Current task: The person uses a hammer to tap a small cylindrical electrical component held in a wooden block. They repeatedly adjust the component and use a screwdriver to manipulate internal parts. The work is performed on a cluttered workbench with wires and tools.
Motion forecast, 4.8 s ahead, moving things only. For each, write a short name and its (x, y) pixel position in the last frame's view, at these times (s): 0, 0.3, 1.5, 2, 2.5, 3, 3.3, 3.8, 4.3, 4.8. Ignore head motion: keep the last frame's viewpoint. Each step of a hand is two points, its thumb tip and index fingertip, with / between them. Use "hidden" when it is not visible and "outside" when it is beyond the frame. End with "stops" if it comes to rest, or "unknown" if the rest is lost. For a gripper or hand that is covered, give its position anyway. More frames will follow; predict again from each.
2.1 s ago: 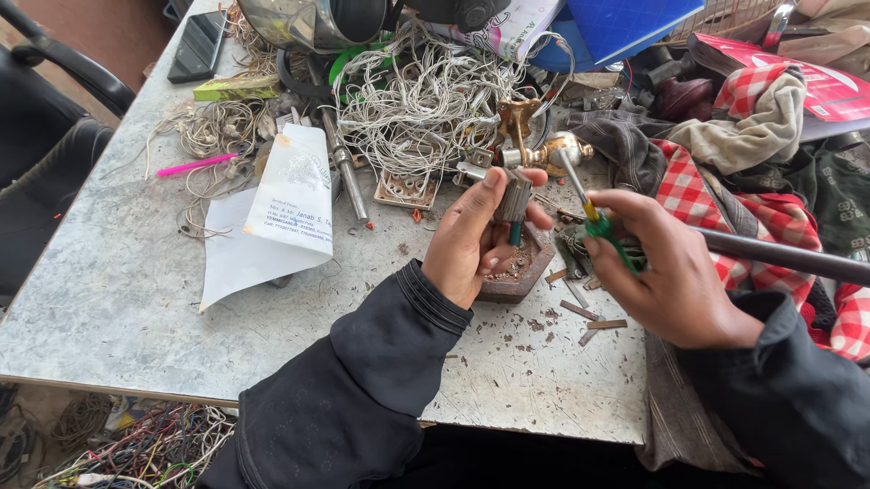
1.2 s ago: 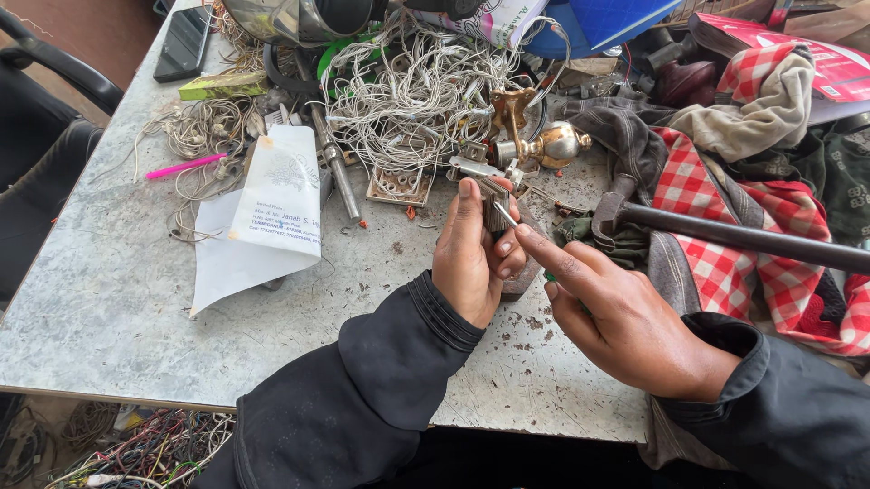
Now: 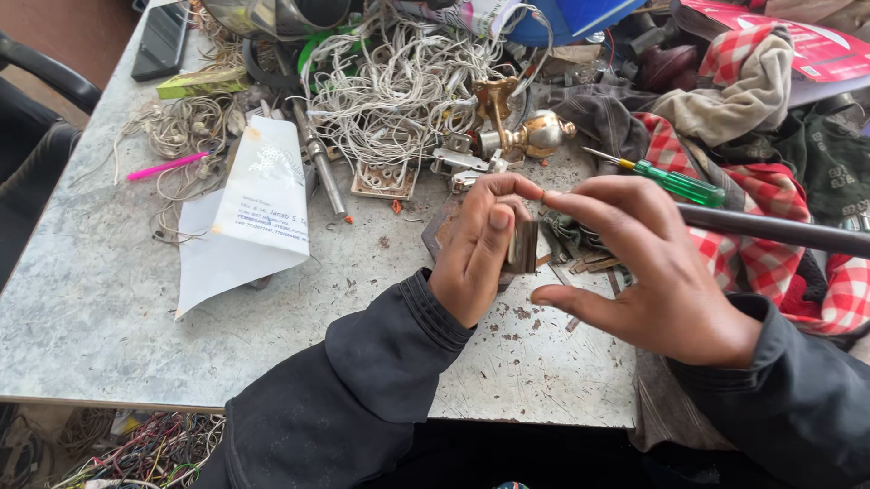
small transformer with green capacitor: (522, 246) (531, 262) (542, 236) (553, 213) (556, 213) (568, 220) (569, 218) (550, 203) (546, 217) (544, 226)
left hand: (498, 211)/(531, 196) (520, 228)/(542, 196) (540, 248)/(544, 190) (551, 245)/(551, 180) (543, 244)/(554, 193) (545, 248)/(561, 200) (545, 244)/(545, 185) (549, 236)/(544, 171) (555, 250)/(538, 166) (558, 261)/(544, 180)
right hand: (545, 301)/(555, 199) (531, 305)/(537, 226) (548, 281)/(565, 211) (560, 259)/(573, 197) (559, 260)/(580, 157) (566, 261)/(585, 193) (568, 258)/(592, 194) (565, 251)/(569, 181) (582, 232)/(562, 186) (574, 241)/(562, 214)

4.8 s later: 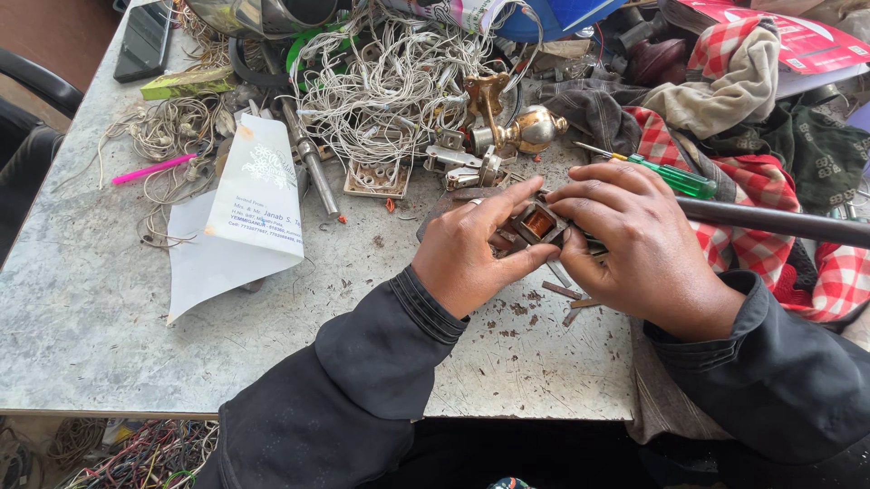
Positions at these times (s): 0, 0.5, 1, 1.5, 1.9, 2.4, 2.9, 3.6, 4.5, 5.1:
small transformer with green capacitor: (538, 221) (539, 222) (530, 205) (515, 227) (489, 223) (490, 222) (496, 223) (509, 233) (519, 240) (520, 243)
green-handled screwdriver: (657, 173) (657, 173) (657, 173) (657, 173) (627, 164) (645, 152) (661, 173) stops
left hand: (553, 256)/(537, 175) (546, 251)/(532, 180) (514, 198)/(527, 172) (512, 197)/(509, 191) (512, 199)/(507, 186) (512, 207)/(511, 172) (483, 232)/(506, 200) (503, 246)/(518, 216) (516, 261)/(530, 224) (515, 262)/(534, 230)
right hand: (569, 236)/(556, 209) (574, 221)/(557, 207) (548, 240)/(547, 206) (543, 257)/(540, 227) (609, 170)/(613, 150) (640, 151)/(637, 130) (560, 280)/(576, 261) (548, 276)/(557, 264) (551, 287)/(550, 262) (556, 280)/(549, 257)

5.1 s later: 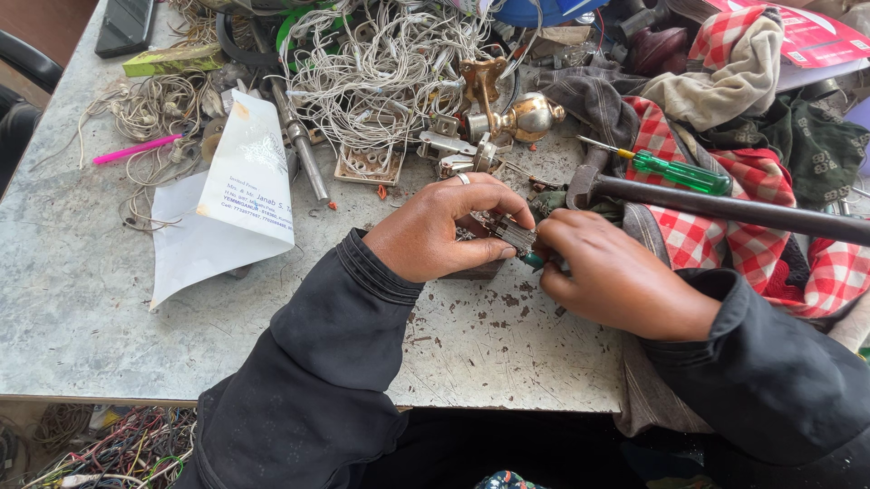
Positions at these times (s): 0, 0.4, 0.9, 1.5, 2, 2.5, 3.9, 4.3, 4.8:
small transformer with green capacitor: (514, 234) (521, 232) (523, 234) (523, 235) (523, 231) (522, 232) (523, 232) (524, 233) (491, 213)
left hand: (508, 253)/(528, 220) (516, 251)/(530, 212) (515, 251)/(522, 217) (520, 250)/(528, 215) (523, 250)/(529, 216) (524, 252)/(526, 216) (520, 250)/(526, 214) (520, 254)/(528, 217) (494, 225)/(489, 198)
right hand: (548, 272)/(542, 249) (570, 229)/(556, 202) (555, 241)/(550, 221) (554, 248)/(548, 227) (556, 247)/(552, 226) (555, 250)/(554, 232) (560, 248)/(548, 226) (563, 248)/(549, 226) (569, 243)/(565, 231)

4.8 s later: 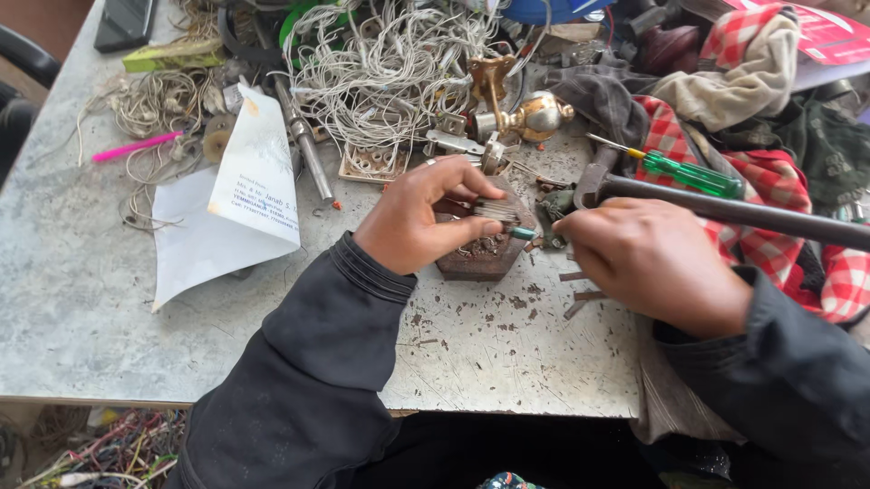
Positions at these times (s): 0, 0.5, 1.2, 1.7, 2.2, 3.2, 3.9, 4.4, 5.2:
small transformer with green capacitor: (498, 213) (491, 181) (490, 177) (499, 176) (492, 168) (534, 218) (535, 215) (530, 215) (514, 208)
claw hammer with dark handle: (730, 209) (730, 209) (730, 209) (730, 209) (777, 221) (666, 207) (676, 176) (667, 239) (681, 245)
left hand: (500, 225)/(495, 198) (480, 174)/(496, 142) (489, 191)/(496, 151) (479, 183)/(491, 141) (480, 180)/(486, 129) (520, 240)/(529, 197) (525, 237)/(536, 170) (517, 232)/(532, 163) (506, 232)/(526, 170)
right hand: (576, 244)/(571, 232) (608, 263)/(601, 248) (574, 274)/(577, 254) (572, 261)/(549, 226) (619, 206)/(623, 178) (634, 222)/(638, 169) (652, 207)/(650, 181) (604, 231)/(590, 173) (600, 244)/(583, 187)

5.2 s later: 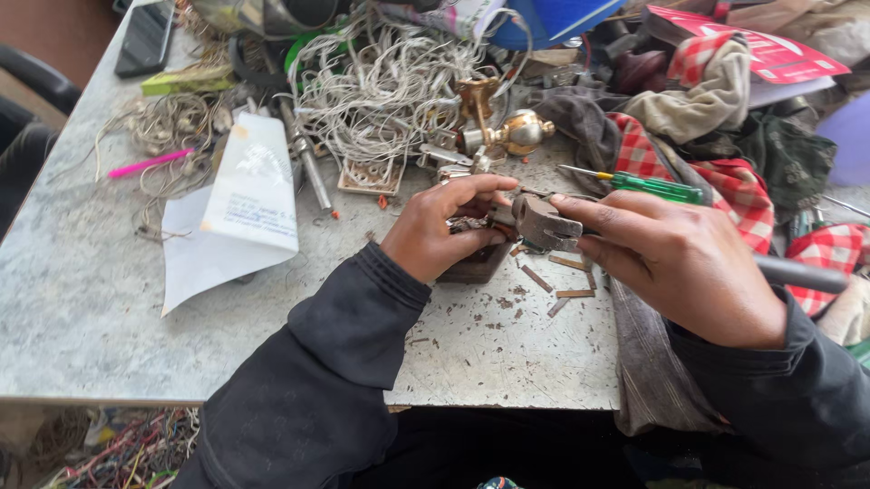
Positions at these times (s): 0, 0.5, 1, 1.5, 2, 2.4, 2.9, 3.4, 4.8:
small transformer with green capacitor: (503, 217) (505, 220) (503, 217) (494, 205) (498, 224) (515, 249) (525, 238) (520, 232) (495, 217)
claw hammer with dark handle: (652, 244) (704, 217) stops
left hand: (497, 240)/(513, 182) (492, 240)/(509, 191) (488, 233)/(504, 200) (492, 224)/(492, 186) (484, 237)/(494, 197) (497, 251)/(518, 209) (507, 275)/(524, 212) (507, 262)/(525, 213) (495, 240)/(501, 206)
right hand: (583, 248)/(564, 196) (602, 201)/(601, 153) (542, 255)/(535, 216) (533, 265)/(516, 231) (539, 270)/(529, 232) (525, 284)/(520, 219) (532, 274)/(533, 209) (556, 241)/(541, 202) (563, 244)/(563, 220)

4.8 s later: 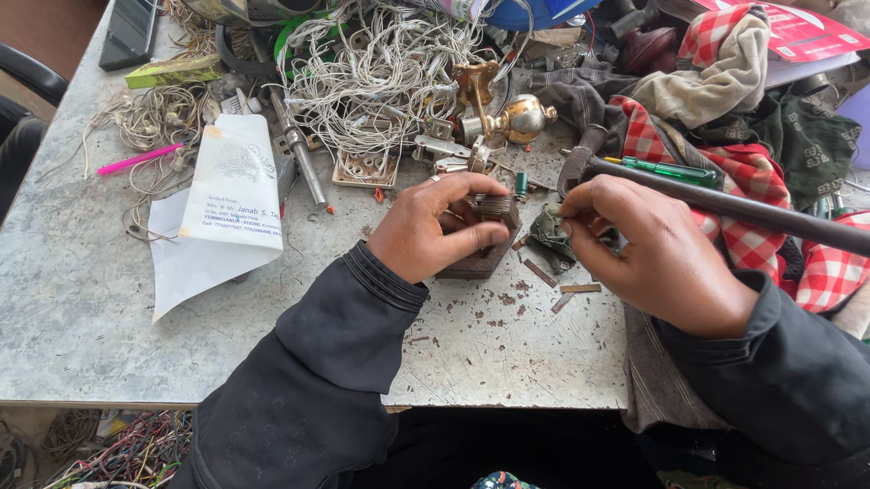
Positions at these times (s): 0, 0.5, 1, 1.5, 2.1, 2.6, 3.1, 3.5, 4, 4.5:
small transformer with green capacitor: (496, 208) (506, 222) (510, 223) (511, 221) (509, 221) (508, 224) (515, 230) (516, 230) (516, 228) (505, 216)
left hand: (497, 232)/(502, 196) (494, 242)/(513, 210) (504, 248)/(519, 209) (504, 243)/(519, 207) (500, 241)/(513, 207) (501, 247)/(513, 210) (506, 254)/(521, 214) (508, 255)/(523, 216) (509, 255)/(522, 213) (488, 225)/(511, 195)
right hand: (567, 236)/(567, 210) (555, 235)/(550, 216) (549, 237)/(541, 218) (549, 233)/(542, 216) (550, 251)/(544, 232) (561, 236)/(552, 216) (545, 236)/(545, 219) (541, 230)/(543, 216) (546, 219)/(551, 210) (552, 251)/(543, 229)

